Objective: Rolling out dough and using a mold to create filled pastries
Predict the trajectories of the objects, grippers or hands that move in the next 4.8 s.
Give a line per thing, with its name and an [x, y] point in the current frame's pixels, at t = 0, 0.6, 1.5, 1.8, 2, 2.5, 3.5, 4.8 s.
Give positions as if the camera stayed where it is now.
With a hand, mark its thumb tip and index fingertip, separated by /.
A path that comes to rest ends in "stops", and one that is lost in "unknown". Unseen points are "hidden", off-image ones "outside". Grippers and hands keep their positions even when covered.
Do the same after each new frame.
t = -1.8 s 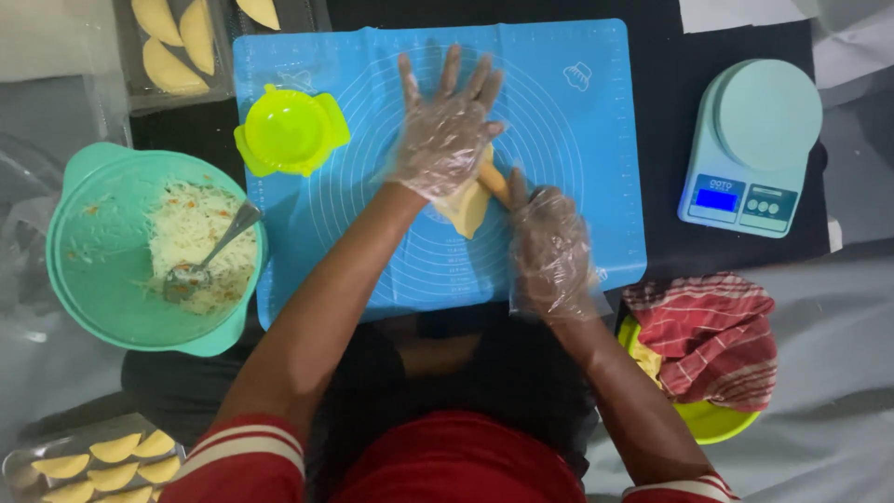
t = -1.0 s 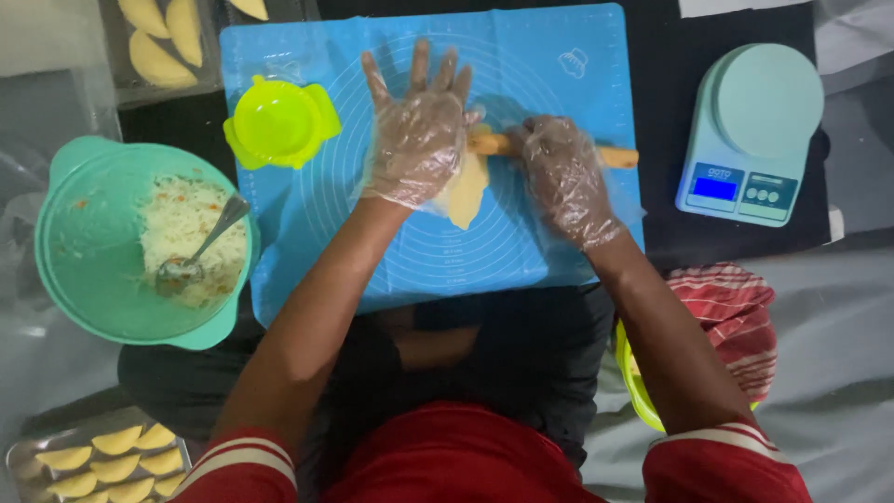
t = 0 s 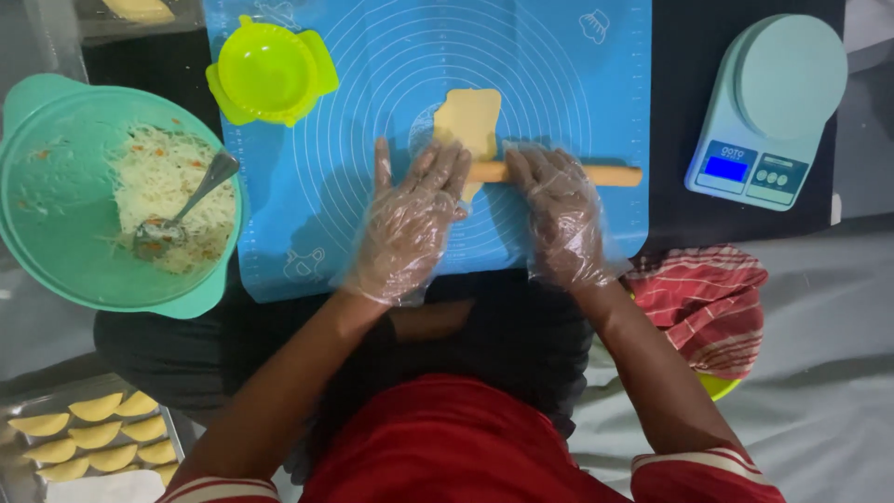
wooden rolling pin: [534, 173] [537, 192] [508, 213] [474, 222] [468, 222] [422, 222] [442, 220] [438, 218]
flat piece of yellow dough: [467, 142] [465, 143] [456, 148] [456, 148] [456, 148] [452, 169] [452, 154] [441, 148]
left hand: [466, 207]/[466, 150] [465, 236]/[468, 181] [490, 301]/[493, 283] [504, 281]/[495, 264] [474, 276]/[478, 271] [413, 270]/[444, 274] [439, 288]/[432, 293] [437, 276]/[439, 296]
right hand: [517, 182]/[504, 150] [522, 199]/[506, 167] [497, 243]/[512, 209] [459, 208]/[475, 183] [456, 142]/[462, 104] [349, 113]/[376, 17] [441, 50]/outside [454, 42]/outside

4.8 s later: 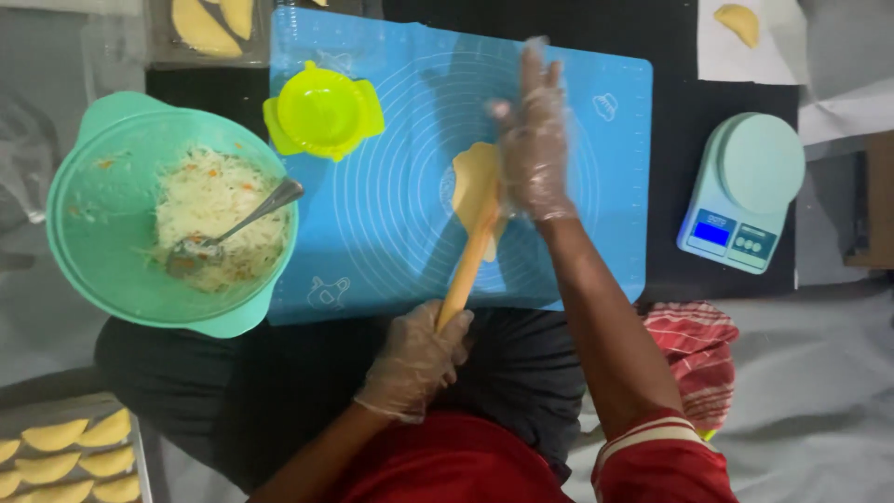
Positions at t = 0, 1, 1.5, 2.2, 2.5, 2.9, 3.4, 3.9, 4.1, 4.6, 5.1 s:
wooden rolling pin: [472, 257] [435, 240] [447, 251] [465, 255] [453, 257] [423, 257] [463, 293] [515, 218] [522, 198] [527, 163] [530, 144]
flat piece of yellow dough: [476, 194] [482, 201] [483, 220] [469, 192] [478, 190] [490, 187] [491, 193] [503, 195] [503, 193] [491, 194] [487, 189]
left hand: [468, 312]/[467, 331] [431, 304]/[442, 329] [433, 312]/[451, 322] [460, 323]/[468, 340] [449, 319]/[459, 329] [428, 314]/[427, 321] [455, 318]/[436, 304] [490, 199]/[479, 153] [496, 151]/[490, 94] [509, 91]/[506, 41] [497, 70]/[498, 64]
right hand: [497, 105]/[532, 47] [460, 50]/outside [416, 127]/[458, 53] [475, 151]/[512, 79] [415, 151]/[456, 77] [342, 160]/[390, 66] [514, 256]/[513, 219] [532, 184]/[539, 176] [543, 147]/[561, 107] [553, 97]/[579, 60] [578, 78]/[571, 55]

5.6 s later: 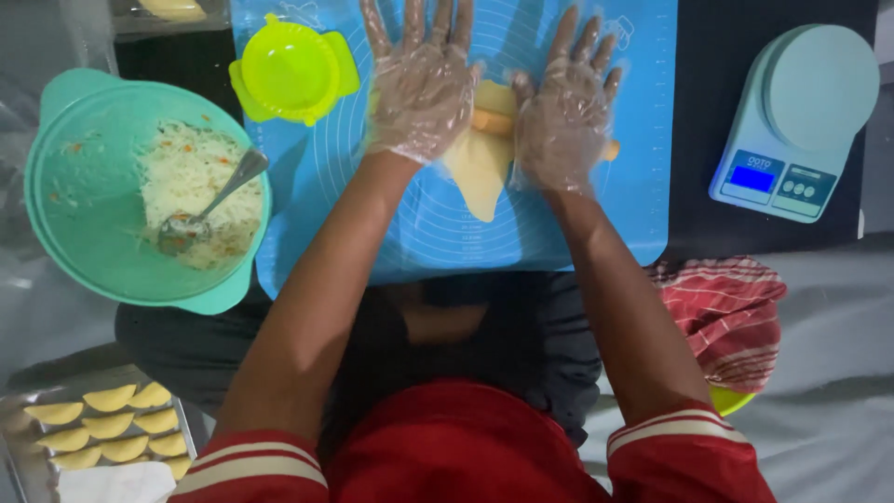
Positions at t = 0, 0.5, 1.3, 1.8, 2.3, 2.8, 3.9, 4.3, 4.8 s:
wooden rolling pin: [510, 127] [503, 156] [489, 202] [480, 220] [466, 273] [459, 236] [455, 228] [442, 231] [407, 234]
left hand: [480, 68]/outside [456, 120]/[451, 54] [440, 198]/[436, 138] [406, 226]/[422, 175] [430, 297]/[415, 272] [443, 312]/[456, 302] [452, 302]/[460, 311] [445, 289]/[464, 282] [439, 307]/[433, 288]
right hand: [512, 73]/[577, 6] [490, 161]/[522, 90] [475, 237]/[492, 175] [481, 262]/[485, 215] [530, 224]/[508, 216] [449, 136]/[424, 72] [490, 89]/[519, 21] [380, 129]/[429, 34] [304, 150]/[341, 36]

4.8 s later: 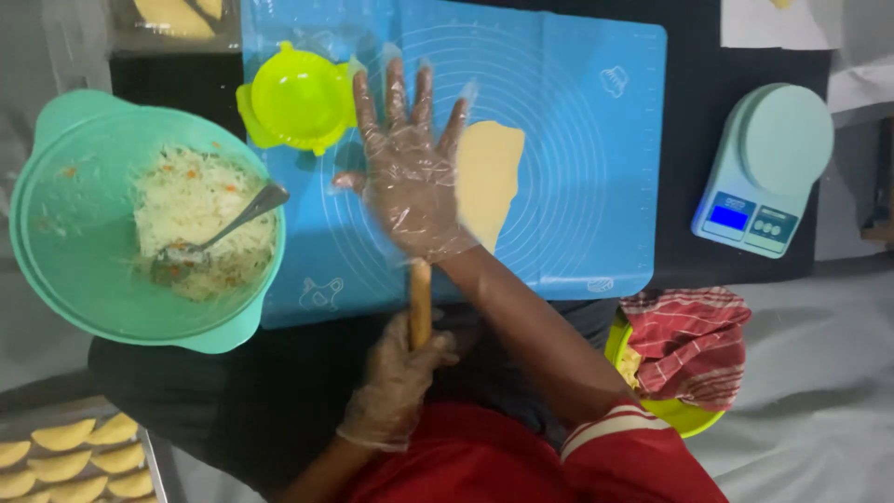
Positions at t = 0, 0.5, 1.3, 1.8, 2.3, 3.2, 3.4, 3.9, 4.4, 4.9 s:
wooden rolling pin: [420, 265] [494, 276] [532, 190] [530, 136] [522, 114] [527, 188] [523, 197] [524, 221] [520, 251] [532, 263]
left hand: [445, 336]/[436, 316] [473, 312]/[464, 291] [508, 169]/[484, 92] [491, 57]/outside [501, 13]/[493, 12] [487, 169]/[488, 106] [485, 191]/[484, 125] [473, 223]/[479, 176] [461, 281]/[473, 230] [469, 315]/[468, 295]
right hand: [328, 183]/[368, 72] [522, 283]/[530, 208] [516, 183]/[540, 125] [528, 88]/[554, 18] [534, 43]/outside [515, 177]/[544, 127] [523, 189]/[539, 143] [522, 232]/[530, 188] [547, 264]/[528, 229] [526, 330]/[530, 303]

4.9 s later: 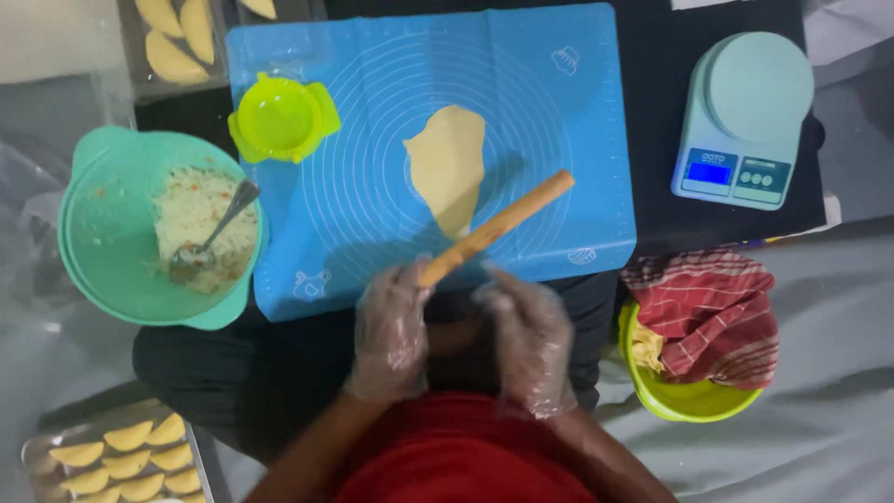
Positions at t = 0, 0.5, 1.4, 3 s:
wooden rolling pin: [485, 236] [452, 236] [500, 232] [468, 236]
flat piece of yellow dough: [448, 163] [448, 163] [448, 155] [471, 166]
left hand: [430, 289]/[430, 272] [430, 282]/[428, 237] [579, 167]/[594, 96] [485, 134]/[470, 72]
right hand: [483, 297]/[485, 272] [451, 285]/[459, 263] [482, 289]/[482, 294] [460, 275]/[457, 285]

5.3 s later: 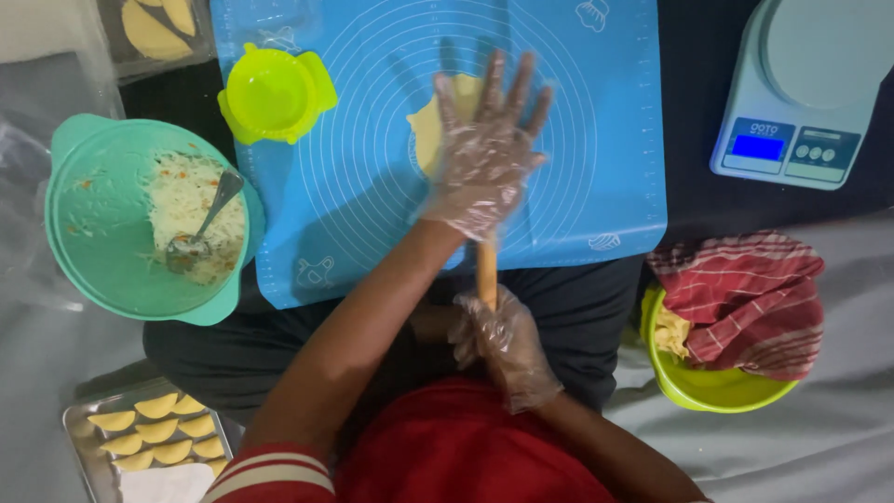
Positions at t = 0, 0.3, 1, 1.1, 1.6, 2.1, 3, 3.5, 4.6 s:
wooden rolling pin: [486, 240] [527, 252] [442, 189] [425, 191] [411, 191] [386, 175] [388, 170] [405, 182] [411, 207]
flat piece of yellow dough: [443, 137] [457, 145] [457, 145] [457, 145] [447, 160] [457, 149] [458, 146] [441, 152] [454, 151]
left hand: [524, 133]/[538, 69] [608, 221]/[623, 142] [446, 225]/[434, 193] [433, 228]/[421, 199] [388, 211]/[379, 188] [377, 219]/[360, 190] [366, 216]/[355, 192] [400, 248]/[373, 215] [418, 286]/[397, 255]
right hand: [466, 299]/[467, 304] [504, 297]/[495, 328] [441, 287]/[448, 239] [469, 227]/[478, 184] [391, 96]/[356, 30] [306, 94]/outside [323, 84]/outside [373, 80]/outside [379, 120]/[370, 33]

